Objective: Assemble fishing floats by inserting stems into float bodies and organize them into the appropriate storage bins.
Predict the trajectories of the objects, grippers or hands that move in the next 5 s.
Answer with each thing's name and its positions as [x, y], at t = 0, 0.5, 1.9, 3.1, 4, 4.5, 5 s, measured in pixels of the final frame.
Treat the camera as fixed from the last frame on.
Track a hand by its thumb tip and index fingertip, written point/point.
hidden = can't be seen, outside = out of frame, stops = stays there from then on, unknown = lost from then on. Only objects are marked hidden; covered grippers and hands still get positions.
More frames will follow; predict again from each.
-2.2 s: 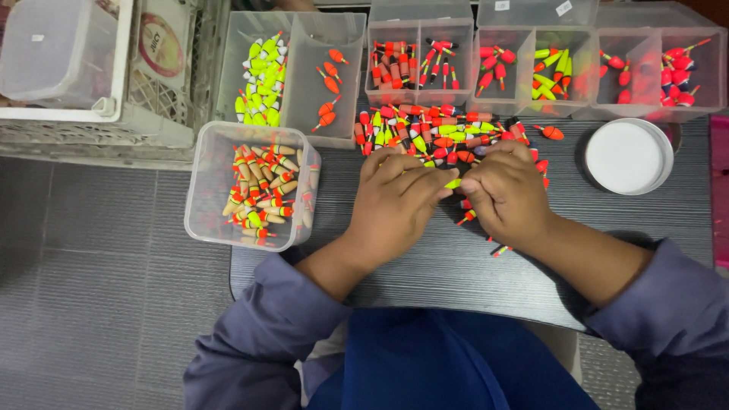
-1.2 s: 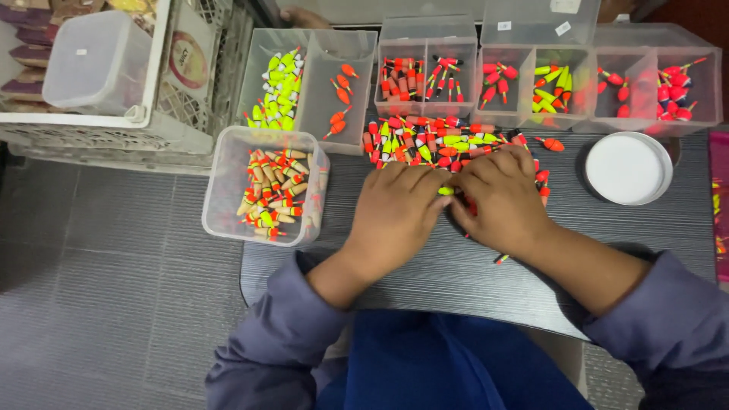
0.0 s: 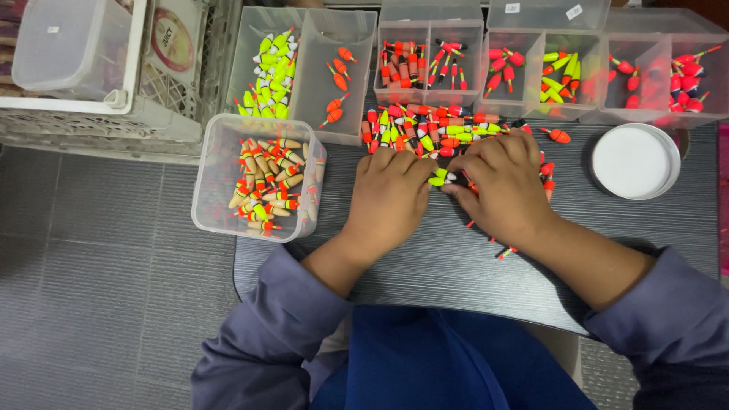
yellow and white fishing float: [442, 173] [448, 171] [458, 181] [452, 172] hidden hidden hidden
left hand: [426, 187]/[432, 167] [427, 180]/[432, 169] [439, 187]/[443, 182] [430, 180]/[437, 175] [345, 143]/[338, 110] [449, 183]/[451, 163] [453, 195]/[452, 176]
right hand: [450, 187]/[455, 165] [452, 177]/[459, 161] [457, 185]/[472, 177] [455, 182]/[464, 165] [463, 201]/[469, 177] [466, 191]/[472, 178] [473, 197]/[475, 175]

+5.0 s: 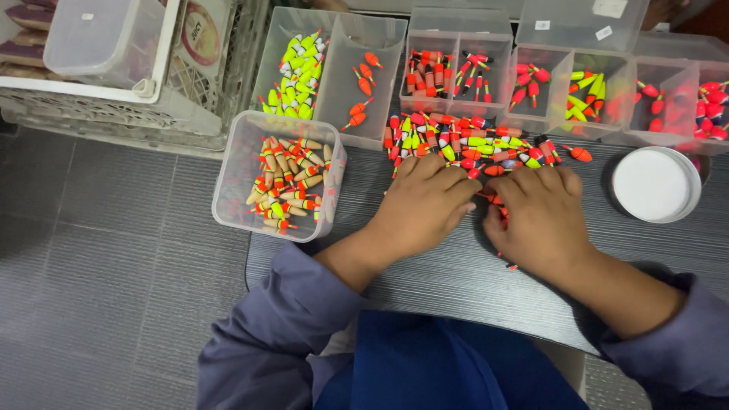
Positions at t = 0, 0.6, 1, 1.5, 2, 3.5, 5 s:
orange oval fishing float: hidden [486, 191] [489, 196] [489, 186] [486, 192] [488, 186] [367, 51]
left hand: [473, 205]/[473, 187] [473, 196]/[473, 192] [475, 195]/[476, 197] [472, 193]/[476, 193] [473, 197]/[476, 192] [468, 190]/[480, 187] [456, 199]/[458, 184]
right hand: [491, 209]/[495, 187] [483, 198]/[491, 179] [481, 201]/[490, 184] [480, 201]/[491, 174] [491, 191]/[496, 185] [488, 191]/[496, 181] [474, 193]/[475, 181]

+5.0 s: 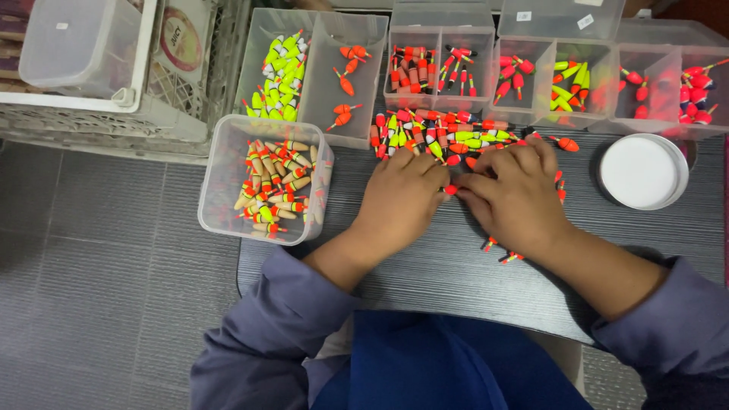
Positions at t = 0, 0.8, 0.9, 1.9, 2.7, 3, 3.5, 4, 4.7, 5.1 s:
red and dark round fishing float: [449, 190] [467, 189] [469, 188] [472, 192] [474, 188] [552, 122] hidden hidden hidden hidden
striped wooden fishing float: hidden hidden hidden hidden hidden hidden hidden [465, 173] [478, 187] [480, 187]
left hand: [444, 196]/[446, 181] [472, 198]/[469, 180] [469, 193]/[466, 185] [473, 202]/[472, 181] [472, 196]/[464, 183] [462, 182]/[461, 158] [455, 170]/[453, 163] [464, 182]/[463, 160] [474, 193]/[469, 179] [471, 193]/[472, 177]
right hand: [462, 189]/[462, 177] [476, 186]/[479, 188] [476, 187]/[481, 189] [486, 185]/[487, 193] [485, 181]/[488, 189] [579, 121]/[571, 127] [595, 166]/[583, 158] [508, 186]/[507, 166] [500, 178]/[496, 196] [500, 178]/[498, 192]

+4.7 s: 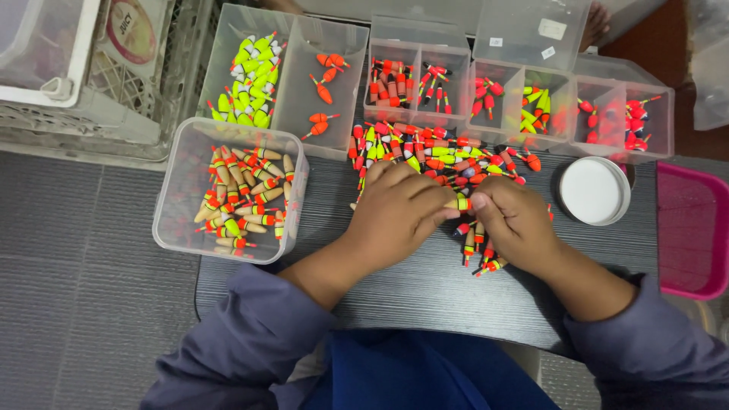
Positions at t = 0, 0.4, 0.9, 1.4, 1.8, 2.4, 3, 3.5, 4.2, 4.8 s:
striped wooden fishing float: hidden hidden hidden hidden hidden hidden [436, 197] [438, 208] [448, 201] [447, 207]
left hand: [456, 211]/[451, 196] [454, 211]/[453, 194] [457, 214]/[454, 193] [458, 212]/[457, 198] [457, 211]/[455, 198] [451, 212]/[453, 200] [417, 209]/[404, 174] [436, 210]/[433, 201] [441, 212]/[438, 197] [442, 214]/[439, 201]
right hand: [478, 196]/[472, 212] [478, 196]/[474, 209] [478, 193]/[470, 210] [479, 194]/[473, 212] [482, 196]/[479, 215] [478, 198]/[470, 213] [442, 205]/[449, 188] [448, 215]/[447, 202] [465, 197]/[461, 204] [464, 200]/[462, 209]

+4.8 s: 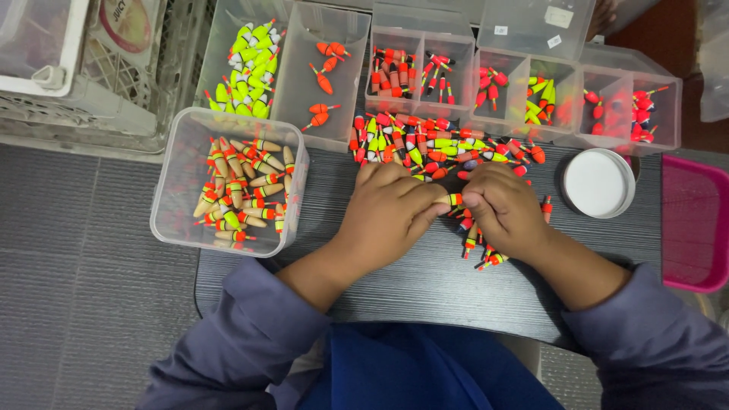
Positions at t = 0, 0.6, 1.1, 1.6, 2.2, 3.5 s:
left hand: [445, 207]/[441, 193] [448, 213]/[445, 198] [448, 212]/[448, 194] [445, 209]/[445, 195] [444, 209]/[444, 194] [375, 196]/[365, 183]
right hand: [467, 192]/[464, 202] [466, 201]/[462, 206] [467, 199]/[461, 207] [463, 200]/[455, 204] [463, 200]/[454, 204] [457, 193]/[458, 170]

